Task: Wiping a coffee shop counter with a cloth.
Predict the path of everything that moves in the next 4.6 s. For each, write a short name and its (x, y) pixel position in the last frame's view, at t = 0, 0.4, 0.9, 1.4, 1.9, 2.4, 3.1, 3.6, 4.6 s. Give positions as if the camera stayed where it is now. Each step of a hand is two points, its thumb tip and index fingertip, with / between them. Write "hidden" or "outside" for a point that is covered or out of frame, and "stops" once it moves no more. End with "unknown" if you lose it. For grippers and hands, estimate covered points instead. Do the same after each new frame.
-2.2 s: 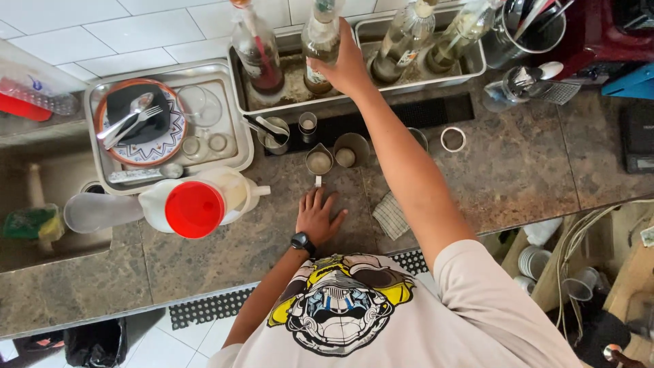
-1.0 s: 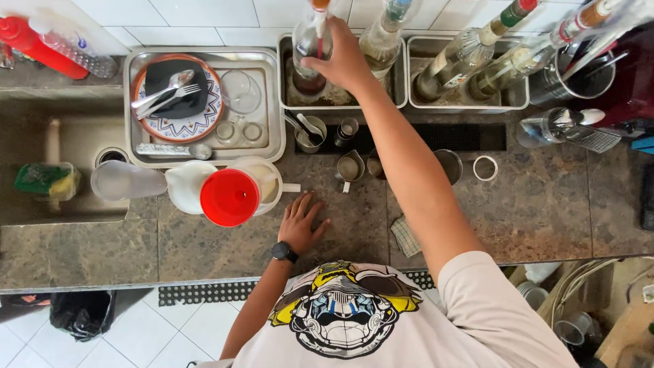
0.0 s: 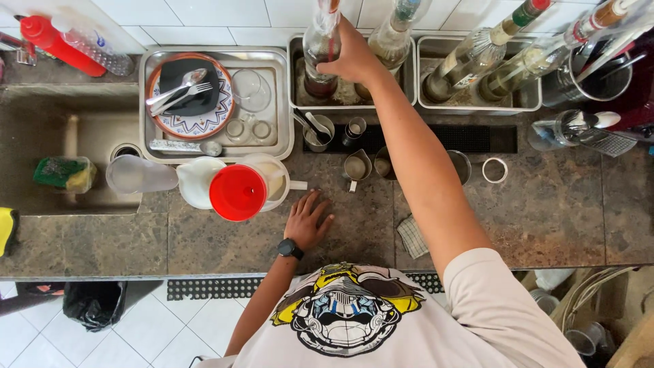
checked wiping cloth: (412, 237) (412, 237) (412, 237) (415, 226) (414, 231) (419, 241) (382, 240) (413, 244) (348, 247)
left hand: (331, 217)/(328, 200) (332, 218)/(329, 201) (330, 219)/(327, 204) (330, 219)/(328, 201) (318, 228)/(319, 210) (284, 253)/(284, 226) (282, 250)/(285, 227) stops
right hand: (322, 68)/(325, 12) (323, 69)/(330, 14) (378, 234)/(373, 218) (397, 227)/(414, 212) (397, 226)/(424, 217) (395, 235)/(425, 228) (366, 234)/(392, 226) (391, 235)/(416, 226) (329, 253)/(342, 232)

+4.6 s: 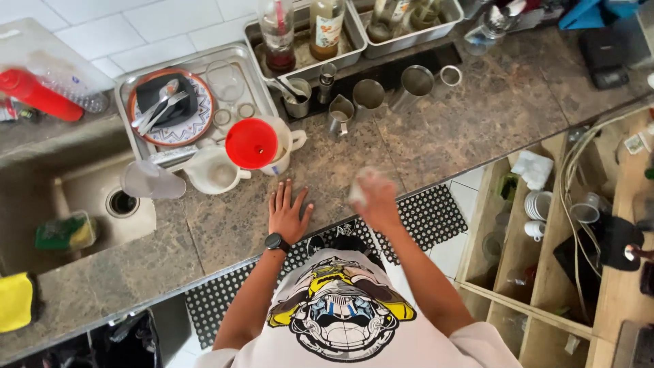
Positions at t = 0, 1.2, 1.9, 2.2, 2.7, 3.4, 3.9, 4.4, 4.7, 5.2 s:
checked wiping cloth: (368, 185) (351, 188) (377, 171) (394, 168) (407, 164) (425, 151) (470, 117) stops
short steel shaker tin: (368, 97) (368, 97) (368, 97) (368, 97) (368, 97) (368, 97) (376, 94) (372, 74) (364, 74) (352, 72)
tall steel shaker tin: (413, 86) (413, 86) (413, 86) (413, 86) (413, 86) (413, 86) (419, 86) (412, 64) (397, 51) (389, 55)
left hand: (312, 205)/(306, 187) (313, 205)/(309, 188) (314, 208)/(299, 190) (300, 186)/(257, 170) (309, 187)/(271, 174) (358, 149)/(341, 142) (382, 110)/(378, 73) (377, 91)/(375, 42) (363, 89)/(361, 52) (354, 86)/(346, 50)
right hand: (354, 200)/(358, 174) (336, 205)/(338, 179) (368, 182)/(372, 160) (376, 175)/(391, 153) (387, 172)/(398, 151) (403, 166)/(407, 145) (407, 112)/(432, 84) (402, 84)/(421, 62) (386, 76)/(401, 53) (379, 82)/(394, 57)

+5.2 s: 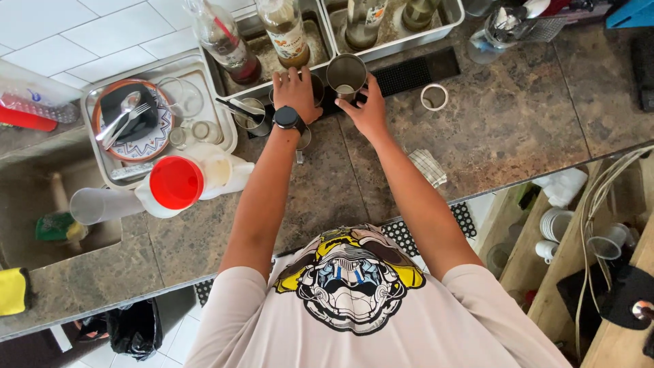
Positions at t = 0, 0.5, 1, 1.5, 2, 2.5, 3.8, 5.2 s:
checked wiping cloth: (426, 169) (426, 169) (426, 169) (426, 169) (426, 169) (426, 169) (426, 169) (389, 170)
small steel pitcher with handle: (304, 140) (304, 140) (300, 140) (313, 144) (379, 127) (381, 74) stops
white-rimmed steel cup: (434, 97) (434, 97) (434, 97) (434, 97) (434, 97) (434, 97) (426, 59) (417, 65)
left hand: (313, 106)/(300, 67) (327, 106)/(298, 64) (310, 150)/(284, 135) (319, 161)/(299, 140) (333, 164)/(325, 150) (336, 162)/(330, 145) (335, 161)/(329, 144) (330, 166)/(327, 151)
right hand: (339, 104)/(361, 74) (343, 105)/(363, 75) (306, 174)/(307, 163) (318, 166)/(319, 167) (388, 143)/(383, 148) (389, 93)/(384, 97) (412, 65)/(438, 42) (363, 171)/(387, 144)

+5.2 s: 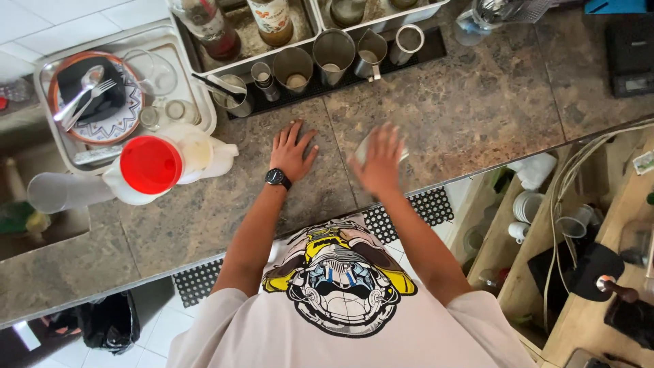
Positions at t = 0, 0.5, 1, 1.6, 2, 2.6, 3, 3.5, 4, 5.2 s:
checked wiping cloth: (378, 151) (383, 139) (387, 146) (356, 165) (320, 193) (299, 201) (376, 170) (399, 159) (349, 182) (462, 108)
left hand: (316, 147)/(314, 131) (315, 153)/(311, 139) (296, 168)/(293, 151) (275, 177)/(270, 158) (273, 176)/(267, 158) (269, 176)/(264, 159) (270, 177)/(266, 161) (276, 177)/(273, 159) (278, 178)/(274, 160) (284, 168)/(272, 157)
right hand: (350, 153)/(375, 126) (364, 135)/(382, 116) (375, 147)/(394, 124) (349, 162)/(371, 142) (315, 198)/(330, 173) (296, 208)/(306, 184) (368, 158)/(399, 153) (383, 156)/(399, 141) (322, 188)/(332, 163) (443, 104)/(463, 91)

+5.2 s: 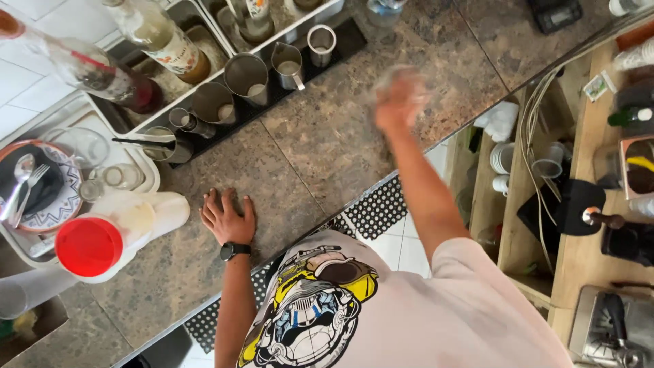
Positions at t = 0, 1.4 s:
checked wiping cloth: (399, 88) (373, 154)
right hand: (385, 88)/(401, 70) (352, 170)/(372, 133)

